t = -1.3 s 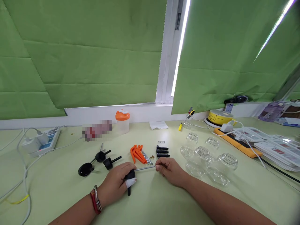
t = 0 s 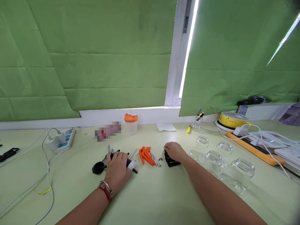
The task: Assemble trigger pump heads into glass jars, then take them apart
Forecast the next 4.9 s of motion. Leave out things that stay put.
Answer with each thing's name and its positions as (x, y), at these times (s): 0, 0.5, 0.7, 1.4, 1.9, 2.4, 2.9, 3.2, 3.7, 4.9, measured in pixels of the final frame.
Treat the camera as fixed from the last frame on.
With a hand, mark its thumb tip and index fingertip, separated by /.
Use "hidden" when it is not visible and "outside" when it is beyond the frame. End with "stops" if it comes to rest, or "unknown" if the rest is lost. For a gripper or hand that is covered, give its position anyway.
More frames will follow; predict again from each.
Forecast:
black pump head with metal rod: (128, 163) (122, 165) (126, 165) stops
black pump head with metal rod: hidden hidden hidden (116, 158) (144, 196) (142, 187) (138, 180) stops
left hand: (133, 160)/(130, 160) (115, 161)/(122, 154) (113, 161)/(121, 155) (115, 162)/(120, 152) (141, 202)/(156, 194) (133, 194)/(150, 181) (130, 190)/(148, 187) (134, 195)/(150, 186) (145, 186)/(150, 192) (145, 184)/(150, 188)
right hand: (166, 147)/(165, 151) (161, 155)/(160, 161) (162, 157)/(162, 162) (163, 156)/(162, 161) (164, 158)/(165, 163) (168, 171)/(169, 174) (167, 174)/(169, 171) (165, 174)/(167, 172) (166, 174)/(166, 172) (165, 174)/(168, 177)

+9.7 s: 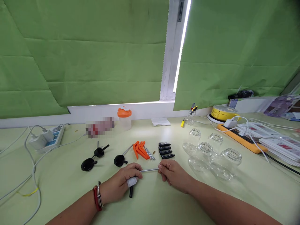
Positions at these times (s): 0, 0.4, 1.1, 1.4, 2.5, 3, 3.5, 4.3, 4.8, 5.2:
black pump head with metal rod: (133, 174) (133, 174) (119, 158) (104, 157) (108, 164) stops
black pump head with metal rod: (99, 152) (99, 152) (99, 152) (99, 152) (97, 151) (129, 182) (130, 180) (131, 176) stops
left hand: (138, 178)/(143, 181) (138, 178)/(143, 180) (120, 161)/(127, 154) (105, 156)/(111, 152) (97, 155)/(99, 150) (119, 190)/(136, 178) (119, 187)/(139, 185) (123, 185)/(145, 176) (122, 184)/(141, 170) (121, 182)/(139, 172)
right hand: (159, 165)/(161, 174) (158, 165)/(160, 170) (158, 165)/(158, 172) (158, 169)/(156, 171) (158, 172)/(156, 171) (164, 166)/(163, 168) (168, 157)/(165, 156) (157, 153)/(153, 151) (157, 151)/(154, 154) (158, 159)/(157, 160)

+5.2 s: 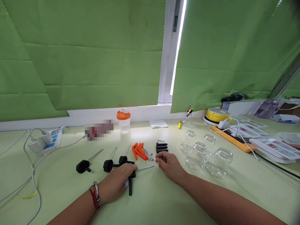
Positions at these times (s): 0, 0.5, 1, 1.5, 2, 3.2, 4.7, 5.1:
black pump head with metal rod: (131, 173) (132, 171) (133, 173) (132, 173) (132, 174) (134, 179) (131, 175) (130, 175)
left hand: (121, 182)/(139, 172) (122, 181)/(138, 171) (123, 183)/(140, 172) (123, 183)/(140, 172) (122, 185)/(139, 173) (132, 192)/(144, 176) (138, 183)/(138, 174) (138, 181)/(138, 174)
right hand: (157, 159)/(156, 160) (158, 165)/(158, 162) (157, 165)/(157, 163) (157, 164)/(157, 167) (157, 162)/(157, 171) (158, 166)/(158, 168) (156, 167)/(157, 169) (157, 161)/(157, 169)

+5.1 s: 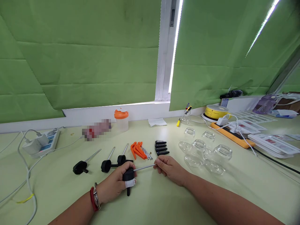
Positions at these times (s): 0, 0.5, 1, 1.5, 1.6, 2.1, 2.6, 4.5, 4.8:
black pump head with metal rod: (128, 175) (129, 175) (129, 175) (129, 175) (129, 175) (129, 175) (129, 177) (94, 162) (94, 162)
black pump head with metal rod: (80, 167) (80, 167) (80, 167) (80, 167) (80, 167) (80, 167) (80, 167) (71, 177) (71, 177)
left hand: (136, 181)/(136, 173) (137, 181)/(137, 173) (137, 181)/(136, 173) (137, 181)/(137, 173) (137, 182)/(137, 173) (136, 182)/(136, 173) (135, 183)/(138, 174) (79, 163)/(74, 168) (78, 169)/(74, 170)
right hand: (156, 160)/(155, 168) (155, 161)/(156, 169) (155, 161)/(155, 169) (155, 162)/(156, 169) (155, 162)/(155, 167) (154, 162)/(155, 168) (155, 167)/(156, 169) (153, 153)/(153, 156) (153, 153)/(152, 156)

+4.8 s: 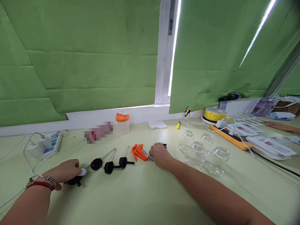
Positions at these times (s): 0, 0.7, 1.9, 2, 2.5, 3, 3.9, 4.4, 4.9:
black pump head with metal rod: (75, 178) (105, 170) (133, 174) stops
left hand: (81, 170)/(78, 172) (106, 173)/(108, 167) (136, 177)/(138, 174) stops
right hand: (154, 155)/(153, 158) (157, 166)/(156, 166) (157, 164)/(157, 164) (157, 164)/(157, 164) (157, 165)/(157, 165) (157, 164)/(159, 168) (156, 160)/(159, 168) (157, 165)/(158, 165) (157, 163)/(159, 169)

